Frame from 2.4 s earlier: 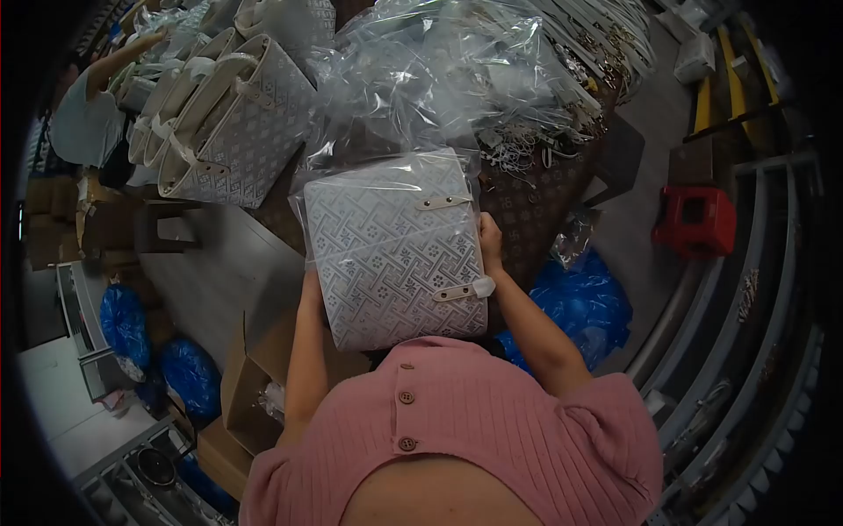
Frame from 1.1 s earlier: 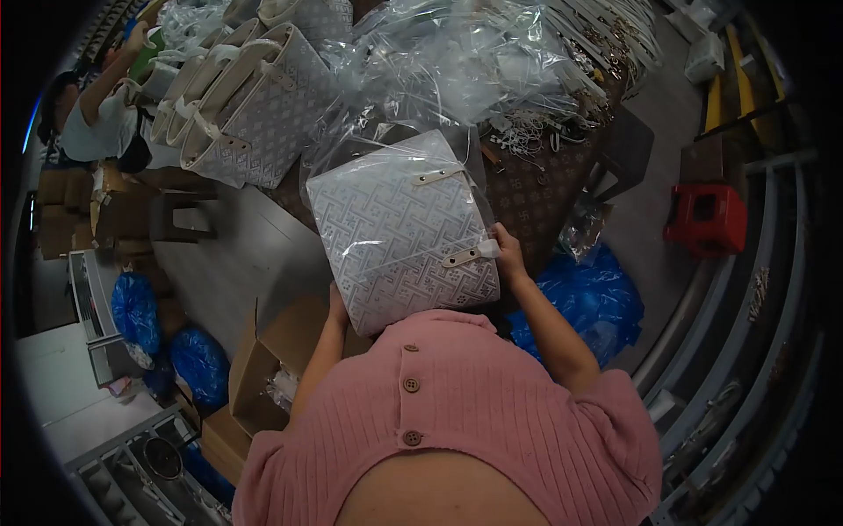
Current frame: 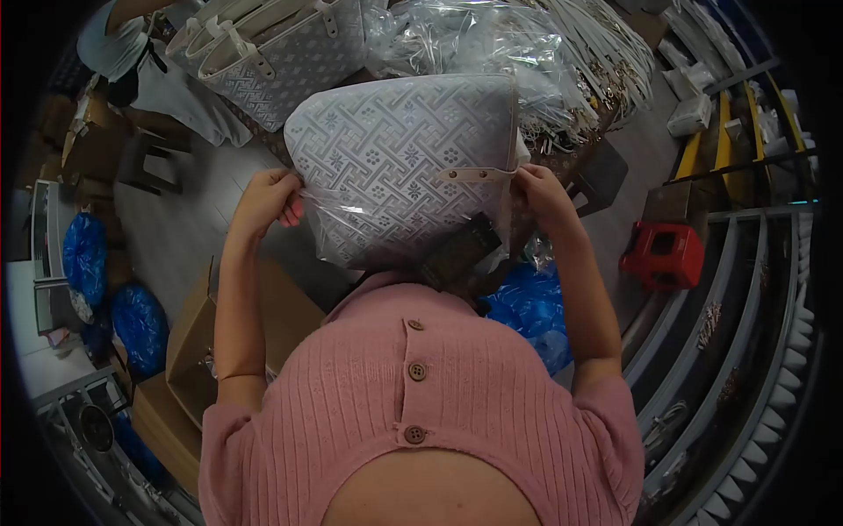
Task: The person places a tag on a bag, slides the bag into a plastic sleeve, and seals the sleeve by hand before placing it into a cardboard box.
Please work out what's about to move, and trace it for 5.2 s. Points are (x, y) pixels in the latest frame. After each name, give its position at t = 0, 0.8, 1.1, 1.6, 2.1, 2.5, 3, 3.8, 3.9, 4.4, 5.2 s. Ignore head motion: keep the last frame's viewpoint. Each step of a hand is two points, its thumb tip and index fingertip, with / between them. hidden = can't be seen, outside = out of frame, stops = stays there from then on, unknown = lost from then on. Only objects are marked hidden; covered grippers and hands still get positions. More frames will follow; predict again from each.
white patterned tote bag: (402, 164) (422, 179) (422, 179) (422, 179) (422, 179) (422, 179) (424, 173) (405, 188) (401, 203) (398, 228) (445, 179)
clear plastic sleeve: (402, 178) (425, 182) (430, 184) (442, 185) (441, 179) (439, 177) (425, 184) (406, 199) (403, 212) (412, 225) (446, 169)
black paper tag: (461, 252) (473, 164) (469, 170) (458, 188) (452, 185) (447, 172) (426, 178) hidden hidden hidden hidden
left hand: (295, 178)/(301, 194) (435, 140)/(435, 125) (432, 181)/(431, 171) (457, 162)/(461, 160) (448, 162)/(442, 161) (456, 144)/(452, 137) (348, 93)/(359, 112) (279, 182)/(292, 166) (279, 190)/(290, 176) (296, 213)/(297, 195) (252, 140)/(265, 144)
right hand: (507, 169)/(504, 186) (507, 161)/(520, 157) (475, 174)/(486, 168) (467, 173)/(470, 170) (492, 192)/(489, 182) (499, 175)/(501, 171) (525, 145)/(508, 158) (509, 191)/(507, 174) (500, 211)/(504, 185) (526, 248)/(529, 246) (596, 167)/(600, 173)

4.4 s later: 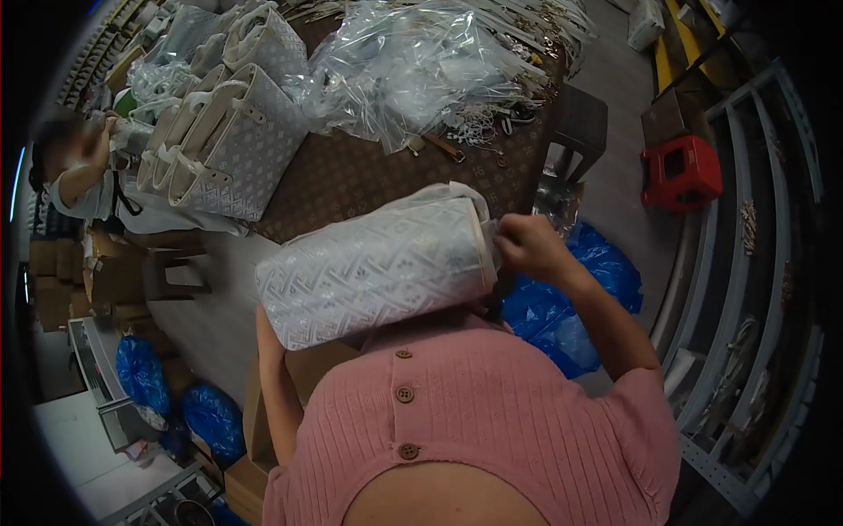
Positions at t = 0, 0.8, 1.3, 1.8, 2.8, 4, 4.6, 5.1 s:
white patterned tote bag: (375, 272) (368, 227) (350, 226) (359, 221) (448, 228) (347, 243) (329, 249) (353, 284)
clear plastic sleeve: (382, 267) (365, 217) (350, 222) (356, 218) (435, 218) (340, 227) (322, 241) (335, 299)
left hand: (287, 291)/(284, 275) (215, 258)/(229, 254) (188, 246)/(200, 249) (174, 245)/(182, 246) (513, 166)/(514, 160) (278, 228)/(281, 217) (221, 255)/(215, 250) (232, 318)/(229, 307)
right hand: (499, 245)/(503, 241) (524, 136)/(533, 139) (507, 157)/(519, 150) (528, 160)/(533, 152) (540, 163)/(545, 157) (448, 182)/(447, 183) (462, 151)/(457, 145) (432, 261)/(434, 277)

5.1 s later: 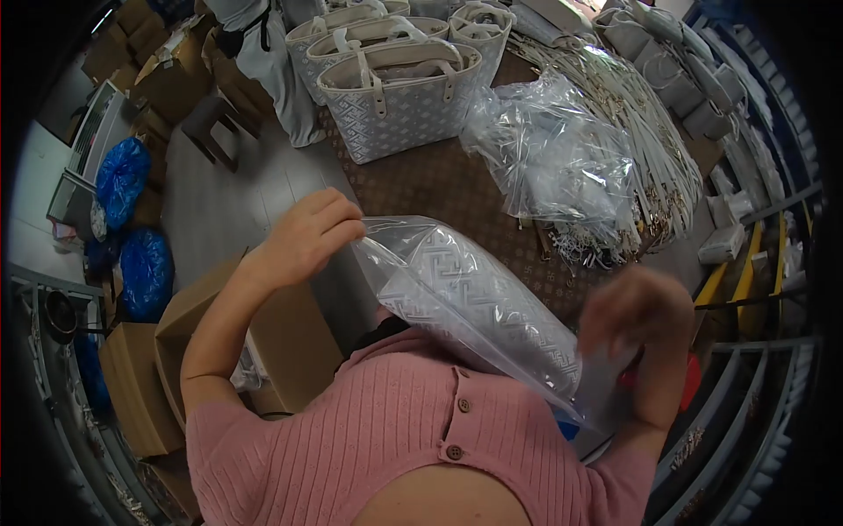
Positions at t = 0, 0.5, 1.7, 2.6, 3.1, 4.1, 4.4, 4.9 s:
white patterned tote bag: (477, 305) (476, 302) (466, 302) (299, 328) (194, 407) (312, 400) (325, 407) (293, 405)
clear plastic sleeve: (468, 309) (458, 297) (459, 291) (291, 323) (194, 409) (313, 402) (326, 408) (293, 405)
left hand: (343, 243)/(356, 234) (344, 256)/(354, 245) (361, 215)/(352, 210) (227, 296)/(222, 295) (179, 444)/(181, 443) (314, 432)/(312, 432) (318, 425)/(319, 423) (297, 407)/(294, 404)
right hand: (612, 347)/(594, 354) (449, 261)/(426, 233) (579, 348)/(594, 351) (488, 334)/(501, 279) (318, 321)/(301, 295) (342, 349)/(335, 338) (317, 271)/(299, 258) (366, 123)/(378, 102)

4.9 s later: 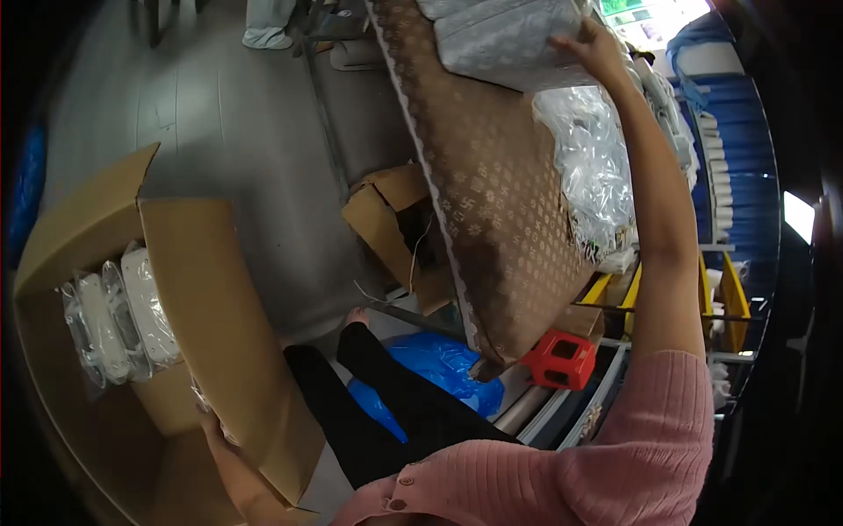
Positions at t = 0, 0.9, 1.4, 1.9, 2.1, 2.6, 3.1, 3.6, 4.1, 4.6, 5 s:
white patterned tote bag: (514, 46) (568, 285) (572, 371) (536, 334) (533, 331) (522, 360) (505, 332) (492, 316) (481, 301) hidden hidden
clear plastic sleeve: (586, 164) (586, 164) (594, 196) (619, 252) (628, 260) (581, 238) (592, 245) (599, 239) (578, 217) (575, 208) (569, 196)
left hand: (212, 405)/(206, 399) (614, 198)/(621, 193) (592, 215)/(588, 213) (633, 277)/(625, 272) (626, 279)/(622, 272) (574, 271)/(571, 268) (589, 263)/(578, 254) (589, 256)/(591, 260) (577, 224)/(564, 224) (539, 178)/(539, 171) (505, 201)/(503, 195)
right hand: (554, 43)/(573, 36) (622, 328)/(618, 305) (612, 415)/(610, 401) (587, 375)/(583, 355) (589, 362)/(582, 340) (568, 403)/(568, 386) (562, 356)/(554, 334) (552, 350)/(548, 326) (546, 328)/(541, 308) unknown

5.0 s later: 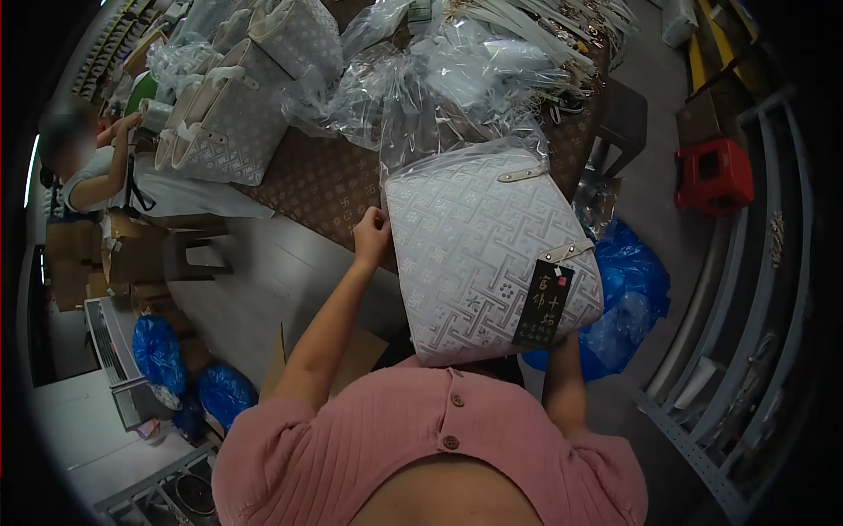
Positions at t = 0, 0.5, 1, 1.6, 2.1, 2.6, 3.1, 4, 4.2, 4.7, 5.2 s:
white patterned tote bag: hidden hidden hidden (455, 241) (448, 234) (449, 223) (445, 207) (455, 195) (457, 192) (445, 160) (421, 175)
clear plastic sleeve: (454, 116) (445, 122) (443, 115) (451, 101) (441, 101) (448, 93) (450, 118) (461, 199) (466, 205) (450, 140) (422, 155)
left hand: (389, 218)/(384, 216) (385, 221)/(379, 216) (381, 222)/(379, 220) (374, 176)/(379, 168) (360, 159)/(361, 152) (373, 178)/(374, 169) (367, 214)/(372, 211) (377, 300)/(379, 290) (376, 281)/(378, 275) (266, 152)/(276, 160) (242, 143)/(250, 148)

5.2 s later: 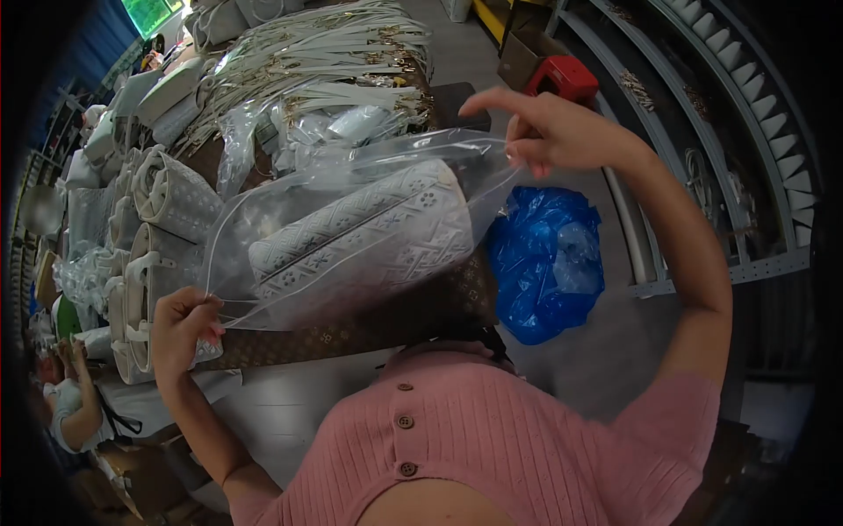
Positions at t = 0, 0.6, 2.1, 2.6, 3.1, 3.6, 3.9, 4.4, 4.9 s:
white patterned tote bag: (366, 243) (368, 254) (408, 209) (400, 225) (399, 244) (416, 266) (381, 281) (380, 246) (353, 261)
clear plastic sleeve: (358, 230) (376, 248) (400, 204) (399, 223) (402, 236) (416, 275) (382, 290) (361, 254) (337, 262)
left hand: (211, 305)/(219, 306) (213, 296)/(219, 298) (505, 175)/(505, 168) (465, 200)/(478, 177) (370, 246)/(375, 229) (406, 337)/(404, 315) (400, 348)/(394, 331) (369, 265)/(366, 252) (255, 295)/(250, 288)
right hand: (524, 163)/(486, 145) (530, 208)/(511, 198) (513, 161)/(517, 158) (510, 169)/(516, 165) (530, 176)/(534, 172) (481, 188)/(436, 204) unknown

